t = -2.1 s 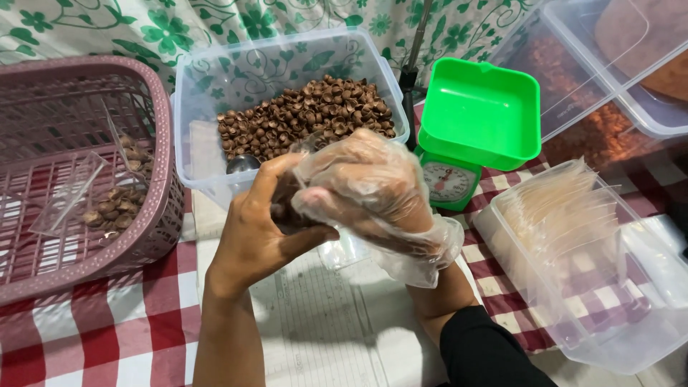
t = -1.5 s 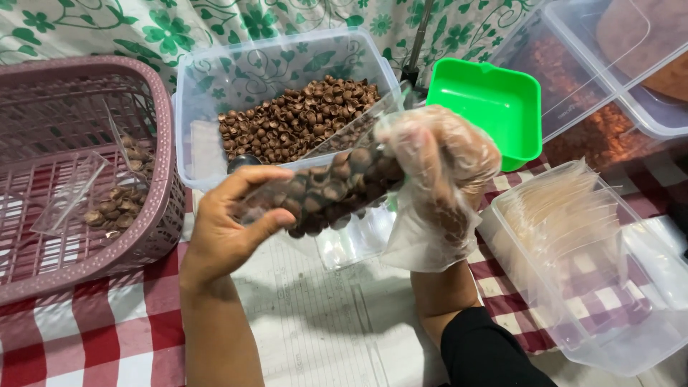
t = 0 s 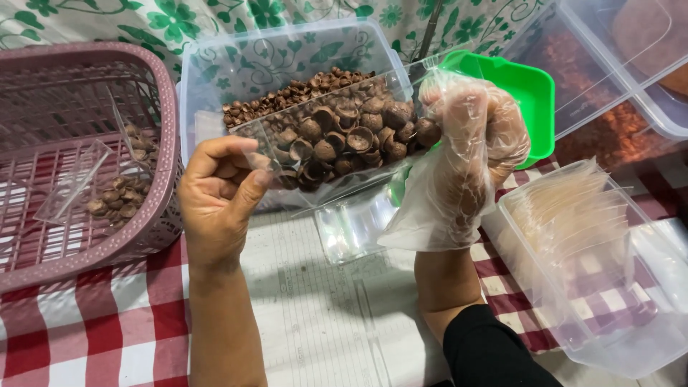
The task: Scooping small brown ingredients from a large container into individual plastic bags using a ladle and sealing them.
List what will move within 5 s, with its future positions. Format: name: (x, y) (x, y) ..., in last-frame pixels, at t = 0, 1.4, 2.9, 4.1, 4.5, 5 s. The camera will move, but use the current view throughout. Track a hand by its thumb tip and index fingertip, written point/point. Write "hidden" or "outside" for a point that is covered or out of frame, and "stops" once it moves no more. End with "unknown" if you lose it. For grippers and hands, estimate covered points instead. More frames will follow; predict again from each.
clear zip bag filled with brown pieces: (344, 140) (344, 128) (335, 126) (343, 156) (322, 156) (307, 160)
left hand: (264, 171)/(249, 144) (250, 157)/(255, 151) (263, 149)/(256, 147) (368, 204)/(319, 131) (357, 203)/(322, 131) (328, 190)/(311, 133)
right hand: (473, 86)/(457, 116) (459, 94)/(445, 118) (405, 99)/(397, 121) (364, 123)/(365, 61) (345, 133)/(337, 68) (328, 141)/(308, 89)

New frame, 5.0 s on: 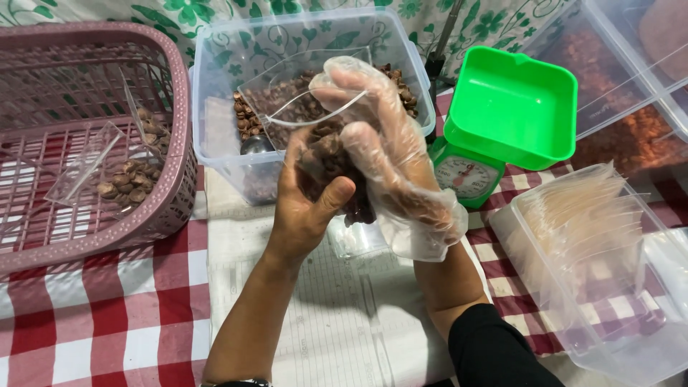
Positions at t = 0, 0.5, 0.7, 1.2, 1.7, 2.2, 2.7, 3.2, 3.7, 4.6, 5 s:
clear zip bag filled with brown pieces: (328, 151) (320, 154) (320, 155) (322, 154) (372, 131) (576, 82) (525, 94) (514, 109) (514, 109) (505, 113) (494, 104)
left hand: (348, 182)/(331, 123) (360, 197)/(323, 132) (361, 201)/(325, 130) (357, 197)/(335, 144) (346, 185)/(335, 138) (308, 158)/(293, 125) (309, 165)/(293, 129) stops
right hand: (357, 131)/(335, 76) (352, 151)/(329, 83) (353, 144)/(332, 91) (380, 119)/(375, 104) (469, 94)/(468, 111) outside (555, 115)/(566, 111) (572, 148)/(546, 123) (622, 136)/(624, 122) (487, 131)/(505, 108) (518, 105)/(504, 112)

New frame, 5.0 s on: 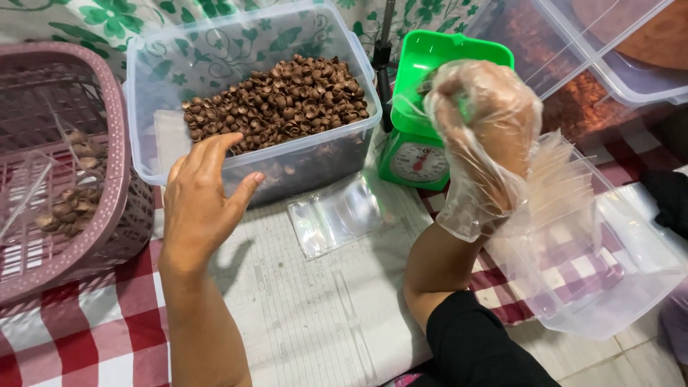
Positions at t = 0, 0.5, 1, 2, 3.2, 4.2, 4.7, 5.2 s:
clear zip bag filled with brown pieces: (427, 88) (467, 68) (295, 232) (268, 237) (278, 216) (274, 215) (278, 202) (280, 199)
left hand: (259, 174)/(240, 136) (260, 175)/(242, 133) (322, 272)/(287, 166) (263, 205)/(263, 186) (234, 177)/(243, 171) (222, 171)/(232, 180) (216, 167)/(226, 172) (223, 165)/(232, 170)
right hand: (447, 87)/(433, 96) (558, 69)/(568, 82) (317, 203)/(370, 163) (281, 184)/(279, 151) (320, 121)/(345, 143) (305, 161)/(340, 157) (307, 150)/(337, 145) (311, 152)/(339, 139)

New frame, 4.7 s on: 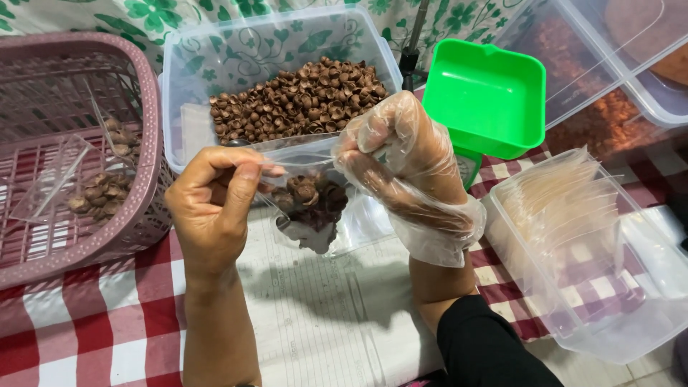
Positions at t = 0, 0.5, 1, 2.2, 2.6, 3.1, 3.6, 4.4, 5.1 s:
clear zip bag filled with brown pieces: (308, 199) (310, 197) (309, 205) (308, 210) (307, 216) (310, 206) (302, 192) (286, 181) (265, 175)
left hand: (252, 161)/(261, 167) (259, 160)/(267, 165) (273, 168)/(277, 174) (270, 169)/(277, 174) (283, 178)/(286, 180) (337, 249)/(322, 154) (328, 203)/(311, 152) (303, 179)/(284, 141) (285, 181)/(244, 133)
right hand: (345, 150)/(376, 147) (347, 152)/(377, 141) (337, 166)/(366, 150) (328, 174)/(347, 143) (317, 175)/(320, 174) (314, 173)/(321, 171) (319, 171)/(326, 168) (313, 169)/(314, 157) (296, 166)/(297, 161)

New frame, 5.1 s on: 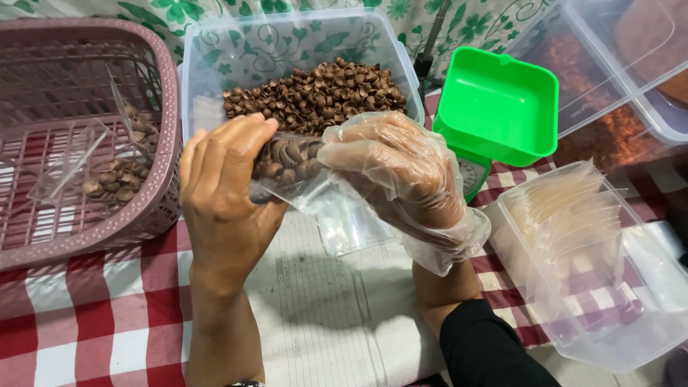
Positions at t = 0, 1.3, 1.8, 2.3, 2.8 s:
clear zip bag filled with brown pieces: (292, 167) (284, 144) (284, 118) (294, 106) (277, 99)
left hand: (310, 174)/(273, 124) (298, 162)/(252, 117) (283, 148)/(213, 96) (307, 130)/(218, 73) (305, 139)/(242, 82)
right hand: (324, 159)/(327, 153) (356, 155)/(328, 118) (353, 124)/(336, 97) (349, 117)/(347, 83) (326, 116)/(323, 84)

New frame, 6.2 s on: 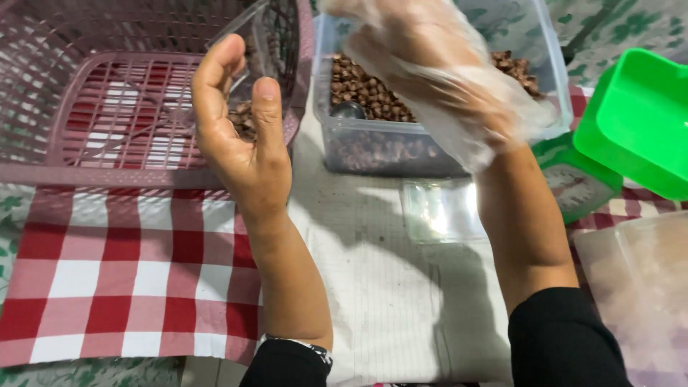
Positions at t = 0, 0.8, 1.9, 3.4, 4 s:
empty clear zip bag: (444, 212) (444, 212) (457, 222) (494, 180) (466, 202)
left hand: (261, 82)/(231, 47) (458, 228)/(471, 194) (440, 261)/(438, 222) (453, 215)/(469, 206) (446, 200)/(451, 196)

